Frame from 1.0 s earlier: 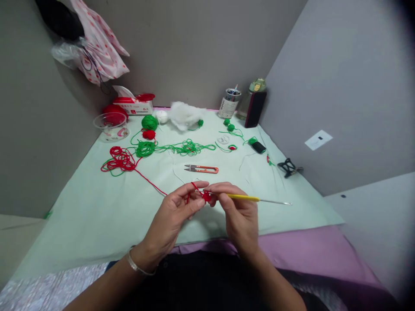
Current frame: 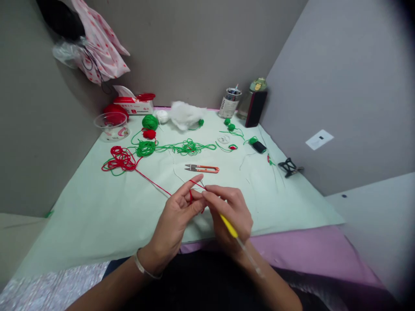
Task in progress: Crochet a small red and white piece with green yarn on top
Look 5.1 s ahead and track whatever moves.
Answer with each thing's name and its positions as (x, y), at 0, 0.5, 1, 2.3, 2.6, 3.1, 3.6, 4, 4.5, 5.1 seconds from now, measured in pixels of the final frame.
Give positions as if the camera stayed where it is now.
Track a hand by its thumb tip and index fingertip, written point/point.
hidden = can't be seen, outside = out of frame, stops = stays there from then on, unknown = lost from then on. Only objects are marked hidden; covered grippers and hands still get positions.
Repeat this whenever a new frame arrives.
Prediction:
yellow-handled crochet hook: (229, 226) (247, 218) (230, 242) (243, 198) (222, 230) (228, 223) (250, 198) (254, 199) (228, 228) (233, 219)
left hand: (210, 196)/(204, 174) (204, 194)/(201, 175) (205, 194)/(198, 173) (210, 195)/(207, 180) (210, 192)/(208, 178) (210, 196)/(202, 172) (206, 194)/(205, 177) (207, 192)/(208, 181) stops
right hand: (210, 201)/(201, 194) (220, 208)/(208, 204) (210, 212)/(200, 205) (223, 192)/(214, 192) (208, 204)/(197, 197) (211, 200)/(201, 196) (224, 195)/(213, 195) (228, 194)/(218, 195) (212, 204)/(202, 199) (210, 201)/(201, 193)

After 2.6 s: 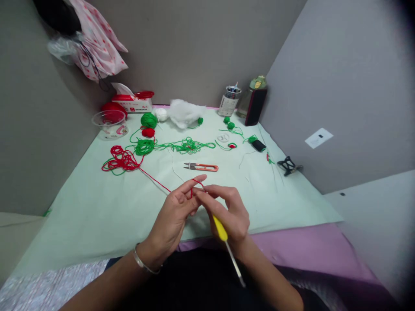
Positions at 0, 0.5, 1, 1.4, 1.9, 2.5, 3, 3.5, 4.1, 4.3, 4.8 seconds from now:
yellow-handled crochet hook: (220, 228) (227, 221) (249, 195) (252, 197) (227, 226) (232, 217) (247, 189) (227, 227) (233, 228) (239, 219) (235, 215)
left hand: (209, 190)/(207, 176) (209, 194)/(200, 170) (205, 192)/(204, 175) (205, 190)/(206, 179) (208, 191)/(208, 178) (208, 191)/(206, 178) (209, 193)/(206, 181) (208, 194)/(202, 174) (205, 193)/(200, 173) (204, 192)/(206, 180) (208, 192)/(205, 178)
right hand: (206, 202)/(196, 195) (210, 198)/(200, 194) (223, 193)/(211, 193) (226, 192)/(216, 192) (210, 202)/(200, 197) (208, 199)/(200, 191) (229, 188)/(222, 190) (210, 201)/(201, 195) (208, 207)/(196, 200) (214, 201)/(204, 194) (209, 201)/(200, 194)

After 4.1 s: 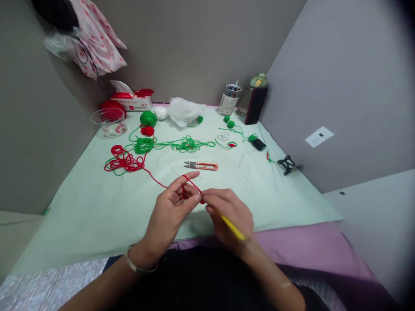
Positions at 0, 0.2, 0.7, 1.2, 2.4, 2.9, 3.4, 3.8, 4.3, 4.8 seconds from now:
yellow-handled crochet hook: (233, 227) (239, 218) (235, 214) (242, 198) (235, 193) (233, 191) (234, 207) (231, 202) (241, 188) (248, 201)
left hand: (205, 192)/(199, 172) (204, 191)/(206, 179) (208, 191)/(205, 177) (209, 191)/(206, 180) (208, 195)/(206, 179) (206, 193)/(200, 173) (210, 194)/(202, 175) (204, 192)/(197, 172) (198, 186)/(198, 172) (201, 188)/(201, 174)
right hand: (208, 206)/(196, 199) (213, 200)/(204, 193) (209, 200)/(200, 193) (219, 190)/(212, 189) (206, 194)/(207, 191) (207, 191)/(211, 190) (209, 191)/(207, 190) (208, 194)/(201, 190) (222, 188)/(210, 189) (222, 195)/(211, 190)

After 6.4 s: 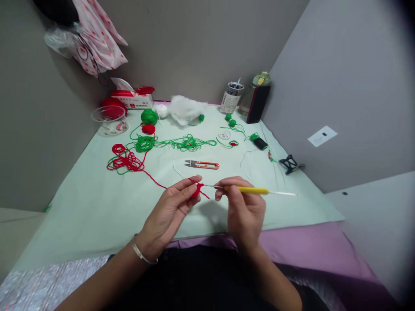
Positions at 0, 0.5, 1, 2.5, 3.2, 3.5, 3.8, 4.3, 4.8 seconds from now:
yellow-handled crochet hook: (251, 190) (242, 201) (220, 227) (218, 227) (237, 208) (242, 186) (227, 229) (240, 196) (250, 194)
small red crochet piece with trailing yarn: (198, 190) (208, 196) hidden hidden (206, 196) (201, 197) (202, 198) (208, 196) (199, 192)
left hand: (203, 186)/(201, 178) (209, 193)/(208, 175) (207, 190)/(203, 174) (209, 189)/(206, 176) (210, 195)/(204, 172) (202, 189)/(203, 173) (208, 192)/(204, 174) (211, 195)/(210, 178) (202, 186)/(202, 178)
right hand: (228, 184)/(220, 184) (215, 191)/(208, 186) (205, 204)/(195, 195) (204, 202)/(196, 193) (212, 194)/(204, 187) (224, 186)/(213, 189) (207, 203)/(198, 195) (219, 188)/(209, 189) (228, 188)/(219, 188)

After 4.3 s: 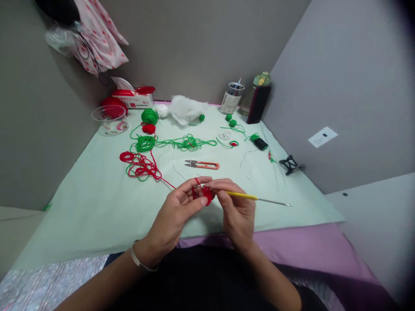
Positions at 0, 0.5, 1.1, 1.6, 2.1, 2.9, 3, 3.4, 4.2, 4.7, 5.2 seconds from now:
yellow-handled crochet hook: (241, 195) (251, 193) (219, 221) (223, 217) (247, 196) (231, 213) (229, 216) (246, 193) (242, 194) (238, 182) (242, 206)
small red crochet piece with trailing yarn: (208, 195) (199, 191) (200, 194) (201, 197) (201, 198) (203, 198) (203, 200) (202, 194) (203, 195) (202, 197) (205, 196)
left hand: (212, 194)/(210, 177) (203, 185)/(202, 177) (205, 187)/(206, 176) (206, 191)/(196, 166) (203, 188)/(203, 173) (208, 189)/(206, 174) (206, 188)/(207, 175) (206, 187)/(205, 175) (206, 187)/(201, 170) (204, 189)/(207, 172) (205, 190)/(207, 177)
right hand: (219, 188)/(210, 188) (229, 187)/(219, 187) (205, 199)/(197, 191) (206, 196)/(198, 189) (221, 193)/(210, 191) (207, 197)/(200, 189) (210, 197)/(204, 188) (223, 186)/(216, 186) (217, 189)/(209, 187) (225, 181)/(213, 185) (218, 196)/(208, 190)

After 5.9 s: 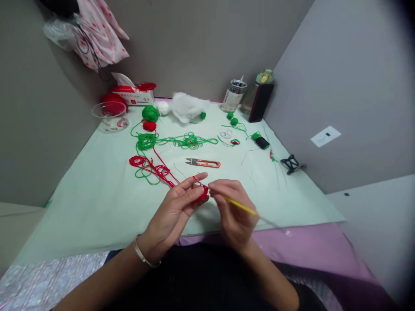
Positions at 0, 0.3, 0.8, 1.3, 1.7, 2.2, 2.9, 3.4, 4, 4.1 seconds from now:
yellow-handled crochet hook: (241, 206) (246, 190) (247, 183) (241, 183) (222, 225) (241, 194) (243, 196) (250, 187) (243, 185) (245, 187)
right hand: (215, 194)/(208, 187) (222, 186)/(214, 185) (229, 181)/(218, 183) (225, 183)/(214, 185) (207, 202)/(199, 192) (214, 190)/(206, 187) (220, 188)/(212, 185) (230, 182)/(220, 183) stops

